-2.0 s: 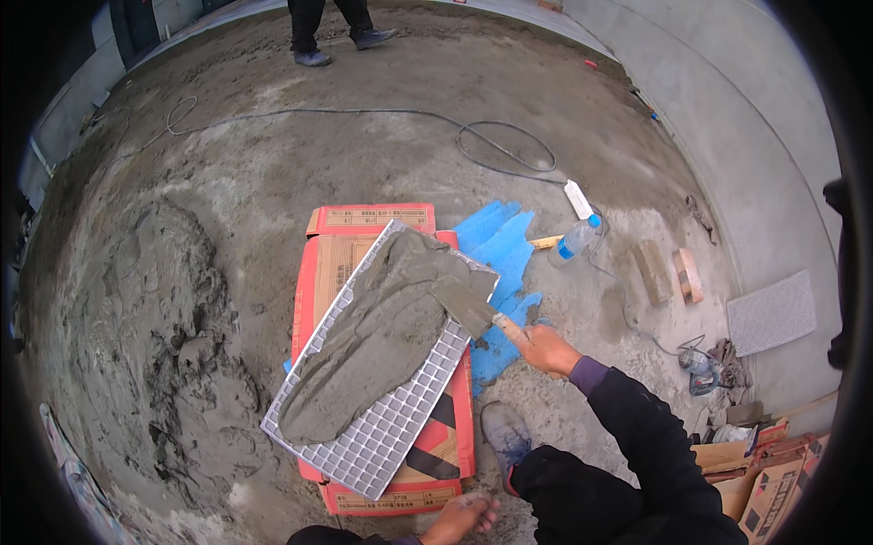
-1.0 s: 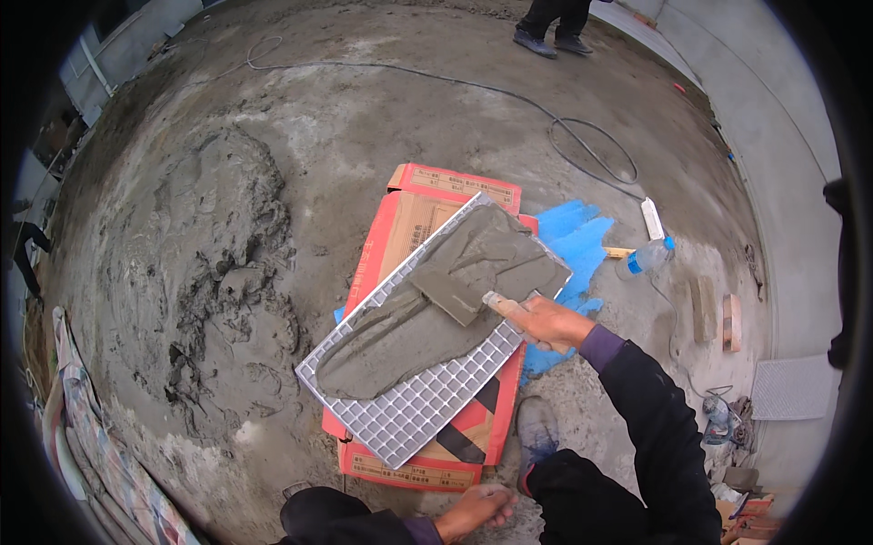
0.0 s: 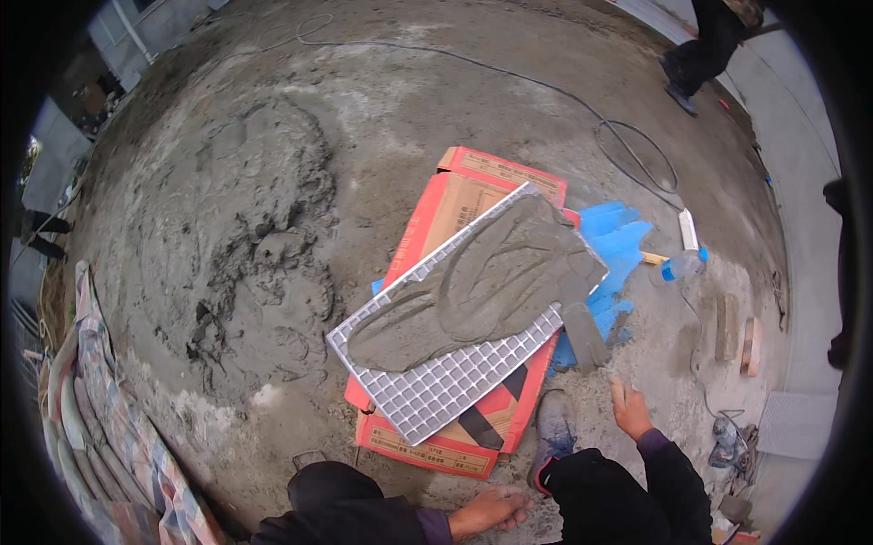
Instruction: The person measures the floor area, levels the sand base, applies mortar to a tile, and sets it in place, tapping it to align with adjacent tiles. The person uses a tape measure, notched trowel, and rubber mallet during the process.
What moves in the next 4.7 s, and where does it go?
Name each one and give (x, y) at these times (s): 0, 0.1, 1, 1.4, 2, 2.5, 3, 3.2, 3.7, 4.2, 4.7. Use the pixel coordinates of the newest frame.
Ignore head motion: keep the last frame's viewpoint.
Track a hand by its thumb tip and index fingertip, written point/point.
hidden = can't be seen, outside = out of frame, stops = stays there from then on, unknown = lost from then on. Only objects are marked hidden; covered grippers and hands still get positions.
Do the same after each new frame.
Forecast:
wooden-handled trowel: (597, 357) (609, 359) (233, 344) (270, 320) (496, 352) (581, 323) (533, 361) (521, 326) (524, 291) (571, 249) (570, 295)
left hand: (521, 498)/(526, 510) (530, 492)/(534, 504) outside (352, 528)/(343, 518) (498, 531)/(497, 527) (505, 519)/(497, 513) (503, 522)/(497, 516) (500, 521)/(496, 515) (503, 512)/(502, 505) (495, 513)/(488, 508) (505, 513)/(501, 506)
right hand: (617, 393)/(613, 375) (628, 393)/(623, 373) (238, 356)/(261, 360) (307, 354)/(328, 339) (516, 400)/(538, 395) (589, 356)/(605, 365) (550, 396)/(572, 399) (535, 353)/(539, 382) (538, 323)/(561, 328) (589, 260)/(607, 297) (572, 323)/(588, 341)

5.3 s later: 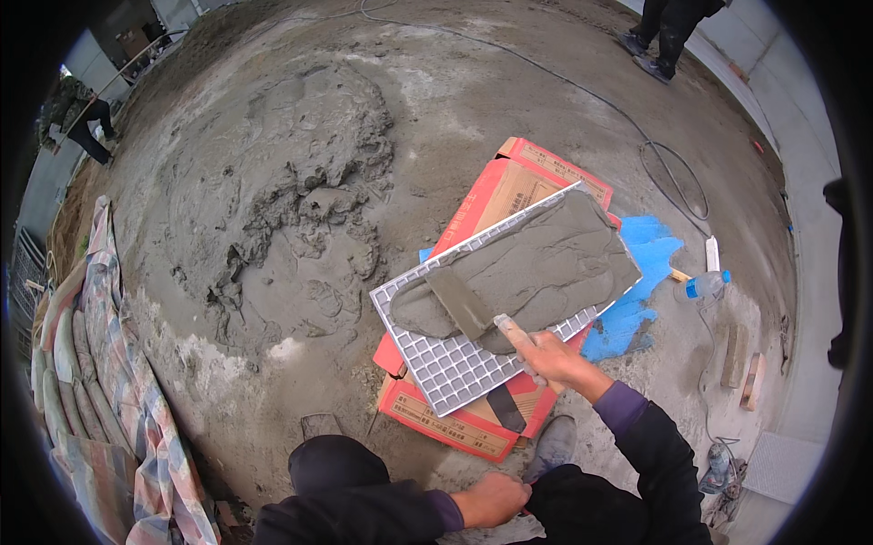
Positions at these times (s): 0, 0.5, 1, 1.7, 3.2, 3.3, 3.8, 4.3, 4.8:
wooden-handled trowel: (483, 316) (487, 330) (511, 355) (473, 345) (598, 328) (564, 351) (550, 346) (477, 327) (536, 302)
left hand: (515, 502)/(517, 495) (517, 504)/(519, 496) (505, 513)/(508, 507) (510, 510)/(512, 504) (498, 514)/(499, 508) (496, 512)/(498, 506) (503, 519)/(507, 511) (505, 511)/(508, 504) (507, 517)/(509, 511)
right hand: (509, 331)/(529, 363) (506, 360)/(535, 362) (545, 377)/(555, 392) (511, 357)/(538, 384) (610, 364)/(601, 389) (584, 382)/(581, 406) (563, 386)/(569, 405) (510, 358)/(533, 360) (552, 346)/(572, 349)

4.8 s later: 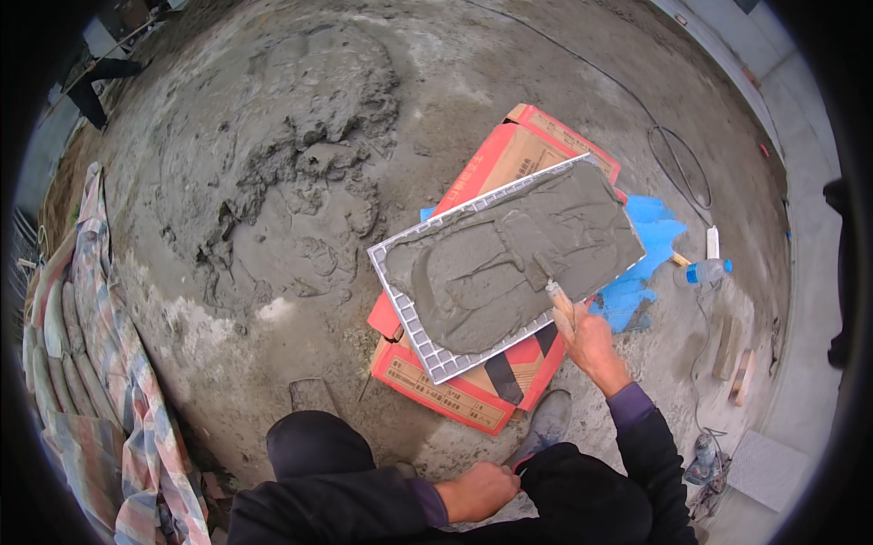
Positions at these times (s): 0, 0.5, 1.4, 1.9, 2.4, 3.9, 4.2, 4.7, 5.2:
wooden-handled trowel: (540, 270) (495, 312) (285, 220) (458, 221) (544, 249) (532, 356) (491, 380) (512, 372) (490, 388)
left hand: (502, 493)/(504, 487) (506, 493)/(509, 487) (521, 478)/(516, 470) (519, 484)/(519, 477) (503, 485)/(507, 479) (495, 488)/(500, 482) (493, 491)/(497, 485) (488, 483)/(492, 475) (487, 485)/(490, 477)
right hand: (554, 316)/(574, 321) (525, 345)/(539, 358) (315, 256)/(323, 246) (493, 266)/(524, 264) (554, 292)/(575, 298) (569, 394)/(591, 381) (524, 422)/(543, 414) (543, 411)/(562, 408) (519, 432)/(535, 428)

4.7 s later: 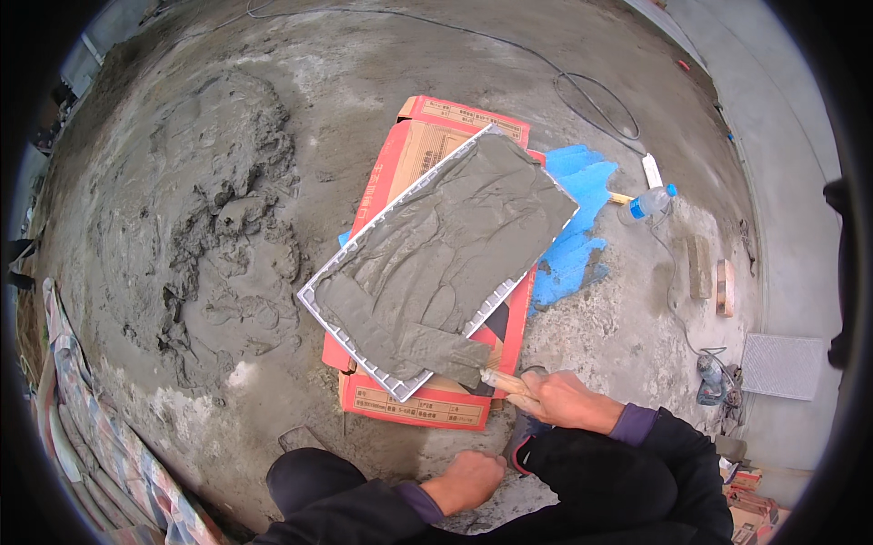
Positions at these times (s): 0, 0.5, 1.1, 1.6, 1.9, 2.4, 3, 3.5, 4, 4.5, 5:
wooden-handled trowel: (473, 368) (457, 389) (488, 279) (501, 265) (511, 247) (555, 224) (567, 179) (543, 219) (457, 382) (508, 323) (421, 385)
left hand: (489, 478)/(491, 469) (490, 480)/(490, 472) (475, 481)/(471, 480) (478, 479)/(475, 477) (478, 478)/(473, 478) (480, 474)/(475, 469) (485, 469)/(478, 463) (489, 469)/(488, 459) (491, 476)/(492, 466) stops
right hand: (517, 396)/(537, 387) (500, 423)/(516, 413) (519, 313)/(531, 316) (530, 308)/(541, 312) (544, 298)/(563, 298) (585, 267)/(593, 282) (593, 223)/(610, 224) (575, 237)/(577, 264) (503, 399)/(520, 395) (543, 365)/(556, 369) (471, 398)/(491, 389)

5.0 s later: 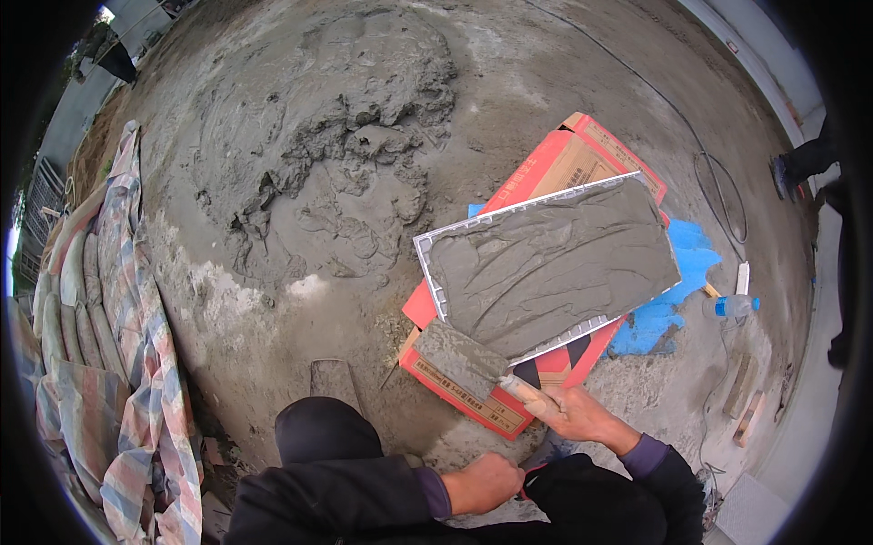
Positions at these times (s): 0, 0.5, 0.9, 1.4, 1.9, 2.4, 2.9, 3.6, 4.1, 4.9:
wooden-handled trowel: (488, 373) (420, 350) (537, 335) (455, 377) (380, 386) (380, 386) (380, 386) (380, 386) hidden hidden
mortar-coated rectangular tile: (550, 268) (550, 268) (550, 268) (550, 268) (550, 268) (546, 265) (551, 266) (535, 305) (520, 365) hidden
left hand: (503, 490)/(508, 482) (490, 496)/(489, 488) (491, 508)/(491, 501) (500, 503)/(501, 498) (474, 392)/(468, 380) (382, 244)/(400, 250) (383, 236)/(404, 237) (364, 231)/(388, 242) (295, 308)/(333, 320) unknown
right hand: (531, 405)/(547, 405) (458, 390)/(482, 385) (565, 375)/(577, 382) (495, 422)/(513, 417) (591, 309)/(597, 296) (677, 256)/(665, 266) (674, 261)/(664, 274) (658, 329)/(645, 341) (683, 371)/(656, 379) unknown

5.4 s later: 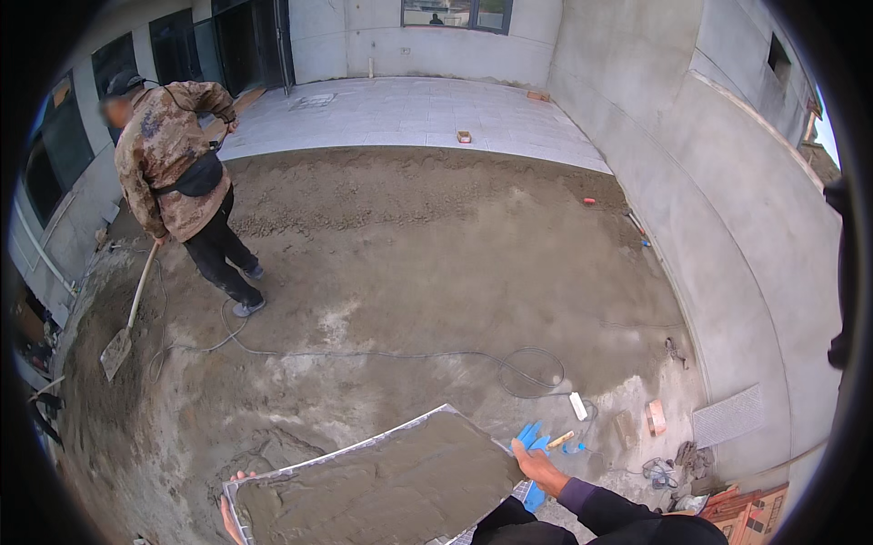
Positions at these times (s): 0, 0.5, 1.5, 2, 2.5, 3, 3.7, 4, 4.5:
mortar-coated rectangular tile: (379, 490) (272, 312) (246, 162) (216, 160) (186, 153) (155, 163) (122, 165) (120, 159) (124, 129)
left hand: (222, 490)/(235, 470) (165, 321)/(178, 307) (198, 185)/(205, 178) (178, 191)/(183, 185) (152, 188)/(157, 186) (128, 197)/(132, 194) (97, 188)/(101, 186) (98, 185)/(103, 184) (109, 167)/(112, 167)
right hand: (514, 442)/(512, 462) (396, 262)/(398, 289) (312, 125)/(308, 137) (257, 124)/(257, 133) (213, 120)/(213, 128) (174, 134)/(175, 141) (145, 140)/(144, 147) (138, 134)/(138, 139) (119, 112)/(123, 106)

